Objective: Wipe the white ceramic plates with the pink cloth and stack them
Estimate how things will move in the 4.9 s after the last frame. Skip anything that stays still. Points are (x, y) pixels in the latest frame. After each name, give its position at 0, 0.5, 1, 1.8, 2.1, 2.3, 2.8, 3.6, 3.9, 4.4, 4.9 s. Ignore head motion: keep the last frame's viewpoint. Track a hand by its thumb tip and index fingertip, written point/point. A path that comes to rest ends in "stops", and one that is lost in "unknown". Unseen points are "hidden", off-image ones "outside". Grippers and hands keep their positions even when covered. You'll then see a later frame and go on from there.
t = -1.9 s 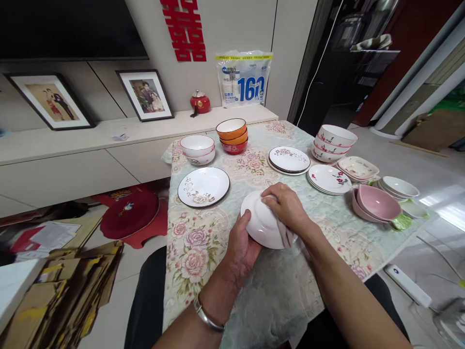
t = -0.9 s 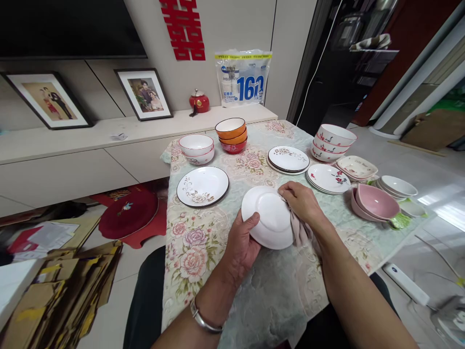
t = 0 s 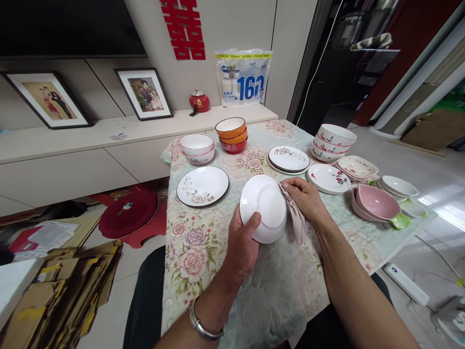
white floral plate with dark rim: (264, 208) (263, 206) (265, 203) (276, 216) (274, 202) (273, 206) (273, 214) stops
pink cloth: (296, 219) (296, 219) (297, 218) (314, 226) (310, 221) (310, 225) (302, 230) (294, 221) (271, 231) (284, 237) (285, 235)
left hand: (261, 211)/(252, 194) (263, 214)/(257, 200) (269, 220)/(267, 213) (278, 244)/(300, 227) (269, 220)/(247, 191) (260, 217)/(257, 197) (266, 232)/(257, 202) (267, 234)/(259, 204) (269, 236)/(262, 204) (270, 238)/(264, 204) (270, 238)/(265, 205)
right hand: (282, 184)/(280, 186) (282, 183)/(281, 185) (282, 183)/(281, 185) (285, 198)/(282, 188) (289, 191)/(287, 182) (287, 192)/(285, 184) (276, 195)/(271, 189) (281, 196)/(278, 192) (255, 213)/(248, 209) (258, 215)/(251, 214) (259, 213)/(252, 211)

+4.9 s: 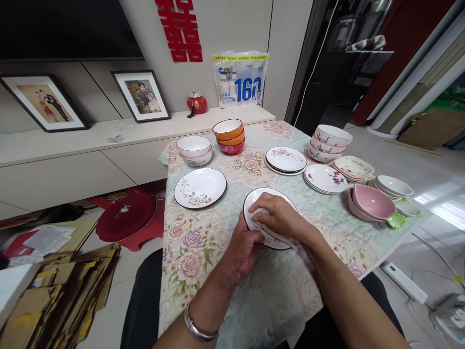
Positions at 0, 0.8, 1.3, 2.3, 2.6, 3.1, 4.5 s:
pink cloth: (282, 237) (288, 225) (284, 242) (300, 233) (284, 228) (296, 224) (287, 234)
left hand: (267, 239)/(262, 206) (257, 212)/(256, 208) (249, 208)/(262, 208) (261, 217)/(256, 206) (257, 213)/(256, 207) (263, 221)/(255, 207) (267, 234)/(260, 208)
right hand: (256, 215)/(249, 213) (274, 200)/(271, 198) (257, 224)/(251, 224) (281, 216)/(277, 217) (268, 210)/(263, 209) (288, 215)/(285, 218) (275, 229)/(264, 228)

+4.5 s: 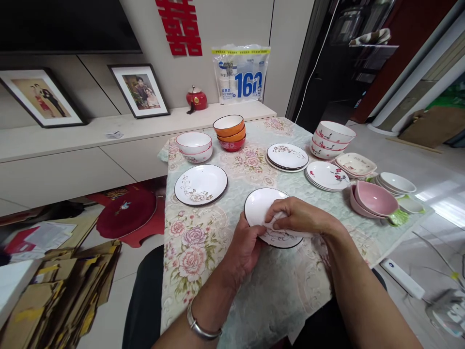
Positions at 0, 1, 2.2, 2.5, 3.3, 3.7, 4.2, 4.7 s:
white floral plate with dark rim: (274, 217) (273, 218) (266, 206) (266, 205) (266, 198) (261, 194) (270, 203) (262, 198)
pink cloth: (289, 231) (283, 222) (309, 224) (309, 225) (295, 223) stops
left hand: (269, 231)/(262, 205) (268, 230)/(260, 206) (257, 224)/(247, 198) (259, 223)/(248, 197) (258, 211)/(247, 190) (263, 213)/(256, 195) (262, 225)/(258, 203) (263, 218)/(256, 197)
right hand: (277, 226)/(266, 224) (272, 203)/(266, 202) (290, 198)/(282, 196) (288, 188)/(283, 186) (280, 192)/(280, 194) (277, 189)/(281, 194) (280, 192)/(276, 192) (273, 192)/(269, 189)

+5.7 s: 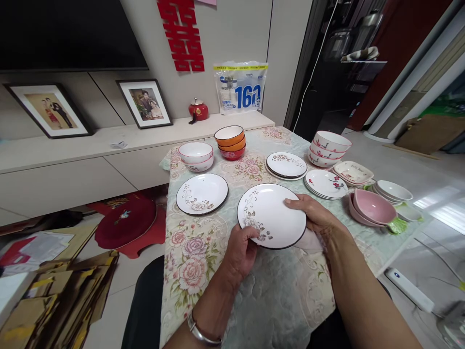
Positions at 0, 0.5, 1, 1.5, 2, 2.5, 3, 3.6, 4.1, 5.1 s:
white floral plate with dark rim: (272, 216) (271, 196) (280, 183) (286, 178) (282, 183) (264, 202) (273, 189) (290, 177) (291, 175) (288, 166)
left hand: (261, 233)/(260, 212) (250, 212)/(268, 214) (273, 227)/(271, 219) (274, 230)/(272, 219) (275, 232)/(272, 219) (276, 229)/(277, 226) (273, 234)/(271, 220) stops
right hand: (283, 202)/(274, 200) (284, 193)/(279, 189) (291, 187)/(291, 182) (295, 183)/(296, 180) (290, 190)/(290, 183) (277, 204)/(272, 197) (283, 193)/(281, 189) (299, 181)/(301, 179) (300, 179)/(300, 179) (292, 173)/(292, 174)

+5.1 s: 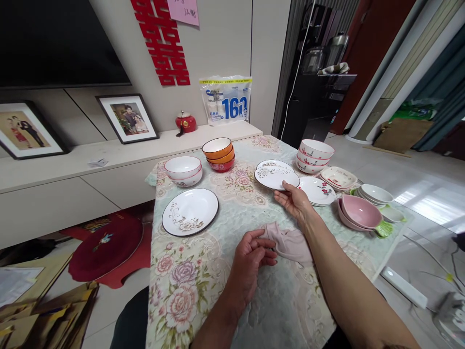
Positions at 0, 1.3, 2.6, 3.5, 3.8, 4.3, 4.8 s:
white floral plate with dark rim: (190, 211) (190, 211) (190, 211) (190, 211) (192, 211) (206, 213) (253, 213)
left hand: (268, 248)/(266, 233) (268, 248)/(266, 233) (216, 235)/(217, 218) (208, 227)/(212, 217) (203, 230)/(214, 221) (209, 231)/(218, 223) (247, 238)/(253, 225)
right hand: (281, 183)/(282, 183) (281, 181)/(278, 187) (255, 223)/(254, 221) (256, 221)/(254, 221) (256, 220)/(254, 220) (252, 205)/(251, 211) (263, 206)/(260, 201)

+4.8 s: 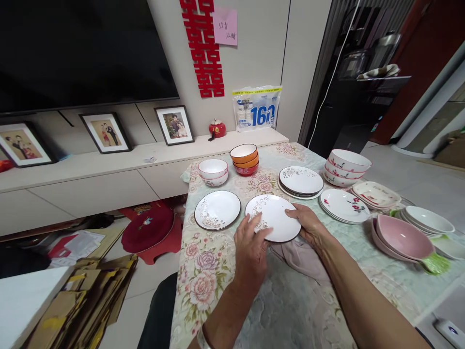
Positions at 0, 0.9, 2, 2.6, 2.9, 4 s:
pink cloth: (299, 259) (299, 259) (305, 255) (294, 233) (286, 229) (288, 250)
white floral plate with dark rim: (272, 218) (273, 226) (260, 221) (262, 224) (267, 229) (275, 235)
left hand: (265, 241)/(272, 230) (268, 242)/(261, 217) (260, 236)/(249, 216) (261, 241)/(253, 219) (267, 241)/(258, 218) (276, 258)/(272, 224)
right hand: (283, 213)/(280, 208) (282, 211)/(280, 207) (293, 235)/(284, 227) (296, 221)/(292, 216) (280, 215)/(277, 201) (271, 238)/(260, 231)

